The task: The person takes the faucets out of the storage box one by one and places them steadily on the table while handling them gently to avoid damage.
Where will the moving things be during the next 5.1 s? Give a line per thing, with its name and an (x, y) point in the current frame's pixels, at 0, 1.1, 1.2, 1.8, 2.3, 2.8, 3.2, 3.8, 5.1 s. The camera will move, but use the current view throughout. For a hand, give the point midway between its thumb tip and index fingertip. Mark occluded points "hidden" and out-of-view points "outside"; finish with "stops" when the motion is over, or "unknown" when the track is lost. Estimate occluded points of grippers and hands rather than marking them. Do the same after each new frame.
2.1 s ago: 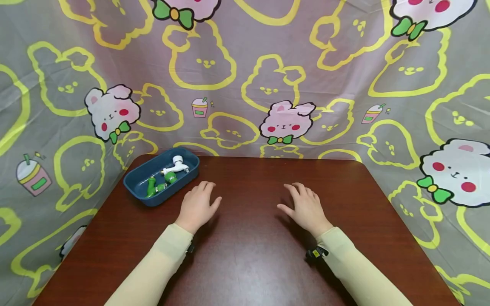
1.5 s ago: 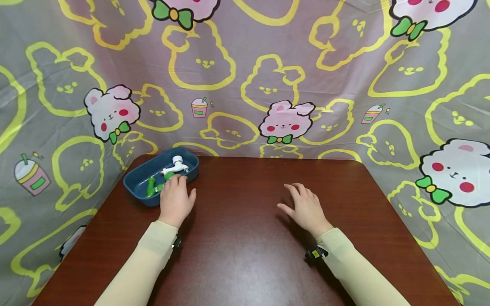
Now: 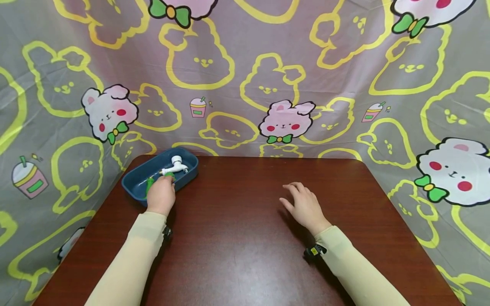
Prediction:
blue plastic storage box: (160, 176) (163, 176) (165, 176) (170, 176) (176, 176) (185, 177) (190, 177) (199, 177) (216, 178)
green faucet with silver threaded end: (150, 183) (154, 183) (155, 183) (160, 183) (165, 184) (172, 184) (177, 184) (186, 183) (202, 183)
left hand: (172, 183) (176, 184) (176, 184) (182, 185) (188, 185) (196, 187) (201, 188) (207, 190) (221, 194)
right hand: (281, 193) (281, 191) (280, 190) (278, 186) (276, 184) (274, 182) (273, 182) (272, 181) (266, 181)

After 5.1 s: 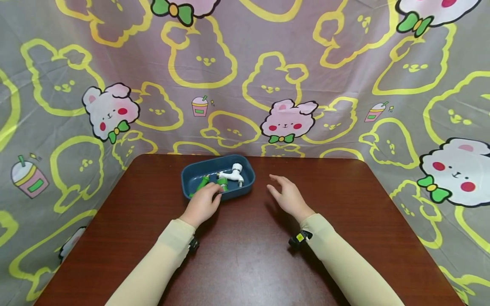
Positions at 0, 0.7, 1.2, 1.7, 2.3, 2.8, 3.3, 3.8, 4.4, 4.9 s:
blue plastic storage box: (218, 178) (225, 179) (230, 182) (234, 184) stops
green faucet with silver threaded end: (204, 183) (210, 184) (214, 184) (219, 185) (220, 185) (219, 189) stops
left hand: (222, 194) (227, 196) (231, 198) (234, 200) (233, 201) (209, 183) (200, 183) stops

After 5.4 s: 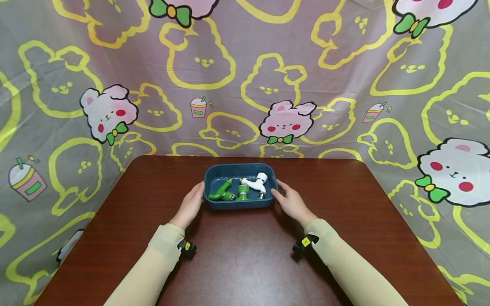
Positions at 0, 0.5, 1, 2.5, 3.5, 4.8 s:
blue plastic storage box: (240, 186) (246, 186) (250, 187) (254, 188) (254, 189) (256, 195)
green faucet with silver threaded end: (223, 191) (228, 191) (231, 192) (236, 193) (236, 194) (236, 199)
right hand: (274, 184) (280, 186) (285, 188) (290, 188) (289, 185) (291, 193)

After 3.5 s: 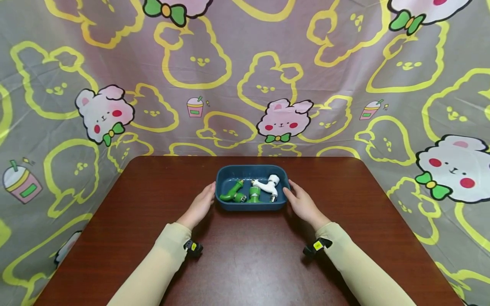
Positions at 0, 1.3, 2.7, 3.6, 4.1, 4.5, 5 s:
blue plastic storage box: (252, 188) (253, 194) (254, 198) stops
green faucet with silver threaded end: (234, 193) (233, 199) (233, 203) stops
right hand: (287, 184) (288, 192) (290, 197) stops

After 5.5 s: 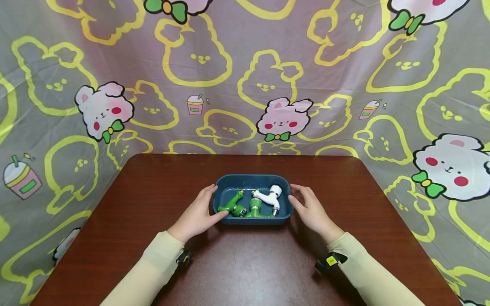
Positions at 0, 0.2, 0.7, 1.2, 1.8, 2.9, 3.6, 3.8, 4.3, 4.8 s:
right hand: (290, 192) (288, 192) (278, 190) (268, 188) (258, 187) (245, 194) (237, 202) stops

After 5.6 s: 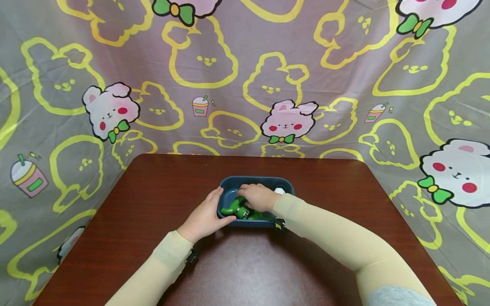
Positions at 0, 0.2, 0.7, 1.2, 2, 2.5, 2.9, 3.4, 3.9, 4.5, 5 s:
green faucet with silver threaded end: (236, 207) (236, 207) (236, 207) (236, 207) (235, 206) (235, 206) (235, 205) (235, 201) (240, 194) (248, 185) (261, 179)
right hand: (239, 202) (238, 201) (237, 200) (239, 214) (240, 214) (239, 212) (238, 207) (238, 203) (243, 195) (254, 186) (269, 179)

